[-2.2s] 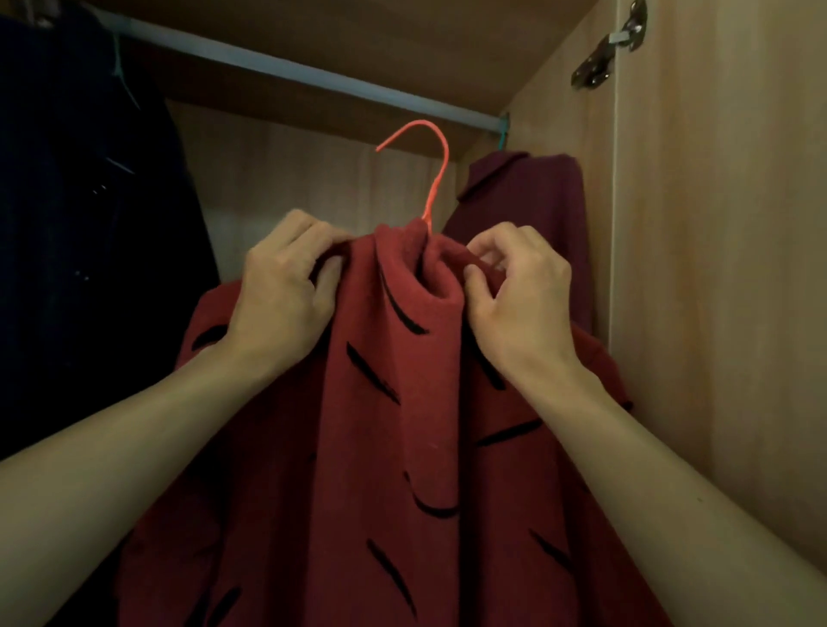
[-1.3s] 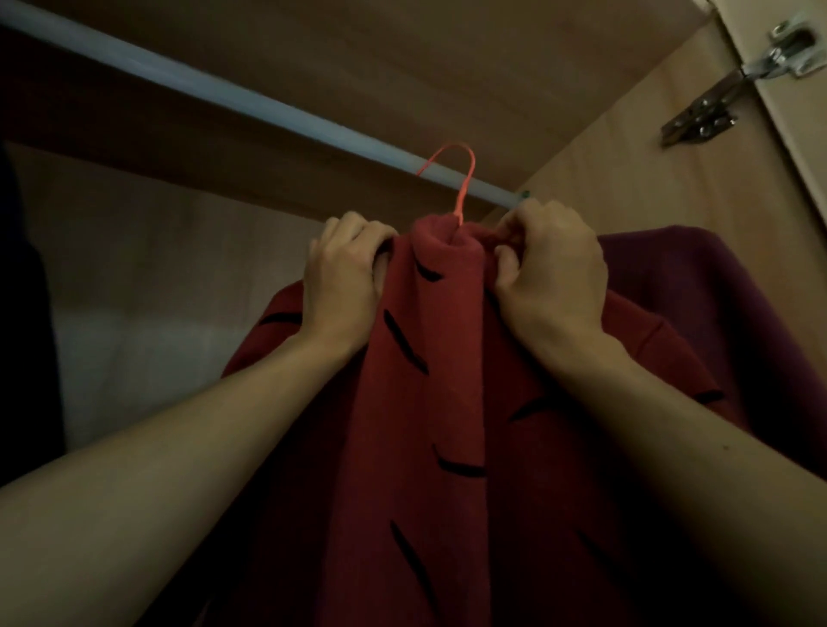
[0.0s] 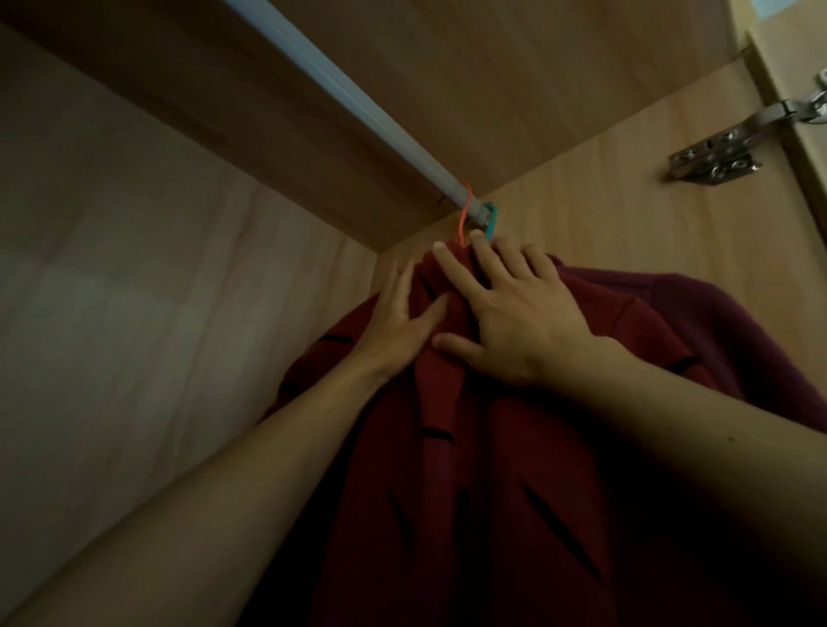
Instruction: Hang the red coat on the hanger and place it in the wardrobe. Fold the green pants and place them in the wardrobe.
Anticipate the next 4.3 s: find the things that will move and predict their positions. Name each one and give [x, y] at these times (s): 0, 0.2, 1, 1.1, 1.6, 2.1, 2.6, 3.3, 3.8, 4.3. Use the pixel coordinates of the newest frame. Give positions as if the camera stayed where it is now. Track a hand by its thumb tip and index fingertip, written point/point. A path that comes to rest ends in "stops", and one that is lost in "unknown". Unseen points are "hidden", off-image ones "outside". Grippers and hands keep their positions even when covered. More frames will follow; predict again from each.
red coat with black dashes: [478, 452] [486, 462] [480, 548] [471, 575] outside outside outside outside hidden hidden
left hand: [455, 289]/[422, 251] [473, 318]/[421, 276] [442, 414]/[375, 371] [432, 441]/[368, 384] [382, 526]/[323, 421] unknown
right hand: [430, 331]/[441, 239] [452, 345]/[454, 273] [453, 514]/[470, 388] [456, 540]/[467, 416] outside/[568, 492] unknown

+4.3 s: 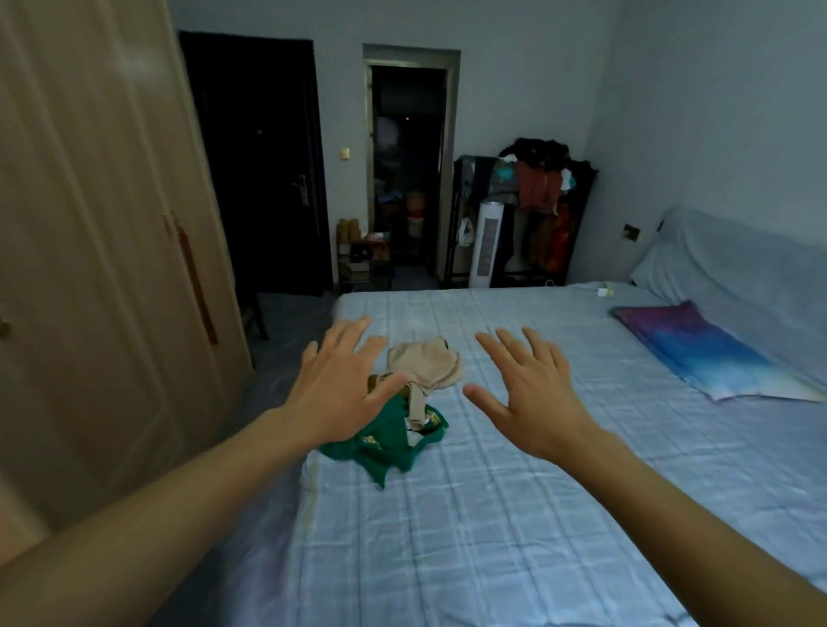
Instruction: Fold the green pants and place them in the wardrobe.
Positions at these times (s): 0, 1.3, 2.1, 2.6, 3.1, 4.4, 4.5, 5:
green pants: [385, 440] [385, 440] [385, 440] [385, 440] [383, 437] [468, 378] [472, 377] [451, 394]
left hand: [404, 372]/[384, 335] [437, 348]/[416, 350] [398, 387]/[384, 388] [385, 423]/[377, 418] [383, 436]/[372, 424] [454, 303]/[461, 293] [460, 299]/[470, 290] [465, 300]/[479, 294]
right hand: [471, 383]/[481, 331] [480, 339]/[477, 327] [444, 378]/[443, 365] [439, 418]/[434, 406] [436, 421]/[434, 417] [518, 351]/[524, 337] [516, 351]/[524, 343] [473, 347]/[478, 329]

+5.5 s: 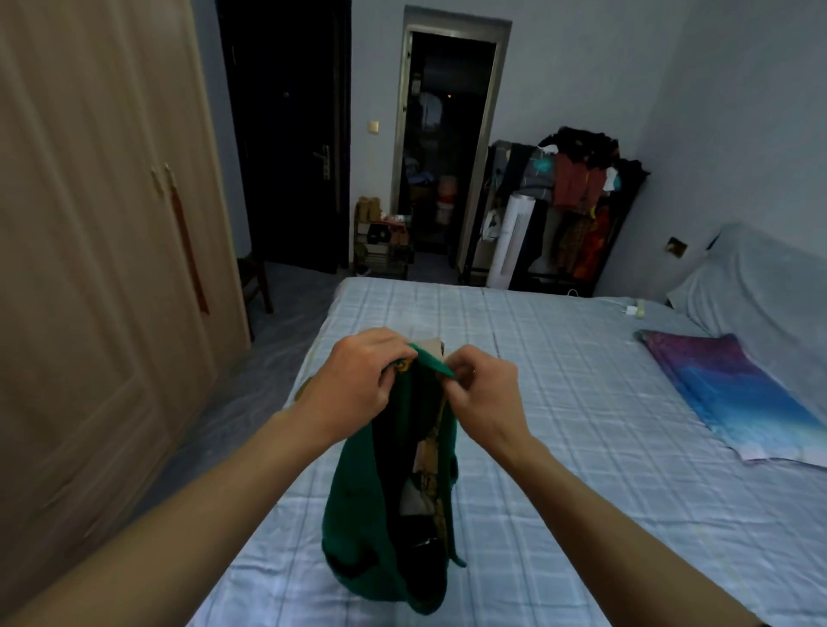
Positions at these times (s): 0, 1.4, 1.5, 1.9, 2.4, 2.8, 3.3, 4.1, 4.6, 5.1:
green pants: [388, 485] [713, 567] [719, 575] [630, 546] [550, 561] [489, 562] [482, 515] [464, 430] [456, 451] [451, 438]
left hand: [385, 368]/[412, 354] [701, 608]/[618, 563] [729, 610]/[636, 583] [555, 589]/[544, 564] [373, 439]/[402, 429] [338, 319]/[360, 305] [342, 249]/[345, 247] [414, 339]/[416, 338] [411, 396]/[413, 395] [420, 386]/[428, 387]
right hand: [445, 378]/[447, 379] [770, 392]/[779, 395] [771, 391]/[782, 392] [724, 386]/[729, 384] [767, 404]/[764, 389] [766, 372]/[768, 356] [766, 288]/[760, 271] [526, 348]/[522, 342] [495, 404]/[489, 397] [480, 400]/[469, 393]

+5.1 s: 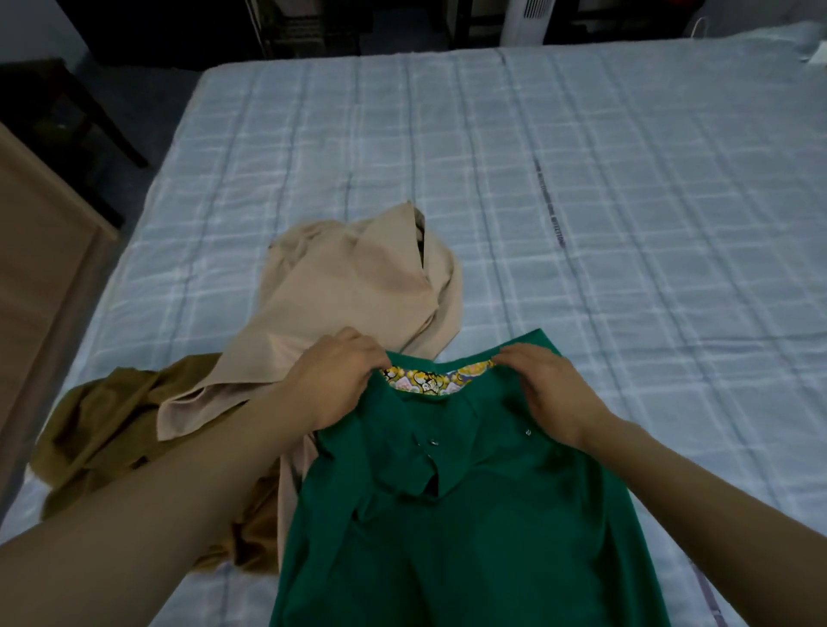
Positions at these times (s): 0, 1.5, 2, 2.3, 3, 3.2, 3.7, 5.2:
green pants: [459, 524] [459, 477] [473, 504] [507, 482] [458, 475] [382, 488] [384, 492] outside
left hand: [362, 376]/[386, 370] [413, 372]/[409, 330] [450, 364]/[443, 332] [578, 353]/[587, 321] [479, 328]/[496, 297] [356, 323]/[374, 298] [368, 363]/[359, 319] outside
right hand: [532, 389]/[498, 365] [504, 393]/[511, 347] [562, 407]/[583, 367] [586, 406]/[607, 406] [479, 384]/[495, 375] [350, 383]/[358, 370] [365, 397]/[384, 345] outside

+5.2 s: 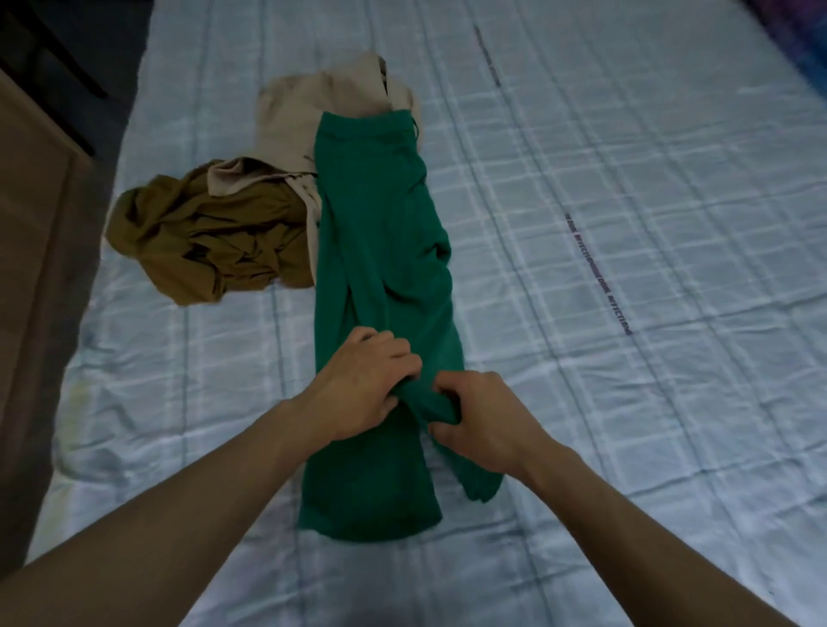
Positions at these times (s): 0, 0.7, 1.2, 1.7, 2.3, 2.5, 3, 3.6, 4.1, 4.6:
green pants: [385, 317] [356, 332] [360, 327] [388, 384] [439, 513] [432, 468] [400, 325] [401, 321] [397, 310] [404, 315]
left hand: [389, 403]/[407, 384] [329, 513]/[334, 474] [308, 496]/[327, 484] [345, 591]/[367, 576] outside [402, 624]/[418, 613] [346, 246]/[345, 238] [385, 260]/[376, 227] [392, 348]/[386, 315] [376, 432]/[380, 391]
right hand: [435, 425]/[444, 415] [360, 529]/[363, 458] [418, 493]/[400, 468] [501, 561]/[473, 549] outside [530, 624]/[509, 593] [441, 257]/[430, 247] [387, 278]/[390, 241] [408, 342]/[404, 298] [463, 395]/[440, 364]

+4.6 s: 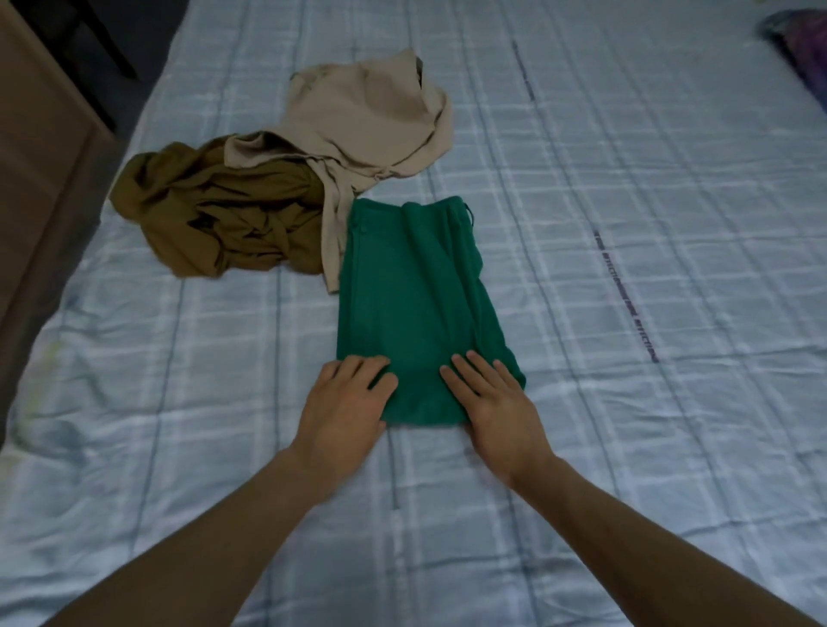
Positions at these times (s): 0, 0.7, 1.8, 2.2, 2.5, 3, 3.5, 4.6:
green pants: [417, 314] [441, 474] [431, 366] [427, 368] [435, 370] [433, 371] [435, 411] hidden
left hand: [372, 439]/[382, 393] [375, 626]/[393, 611] [420, 352]/[414, 316] [415, 351]/[408, 306] [428, 404]/[416, 347] [387, 455]/[406, 378] [341, 482]/[381, 420] unknown
right hand: [472, 409]/[450, 371] [538, 617]/[501, 589] [427, 355]/[437, 311] [427, 355]/[435, 308] [444, 389]/[451, 336] [458, 433]/[448, 367] [510, 445]/[476, 400] unknown

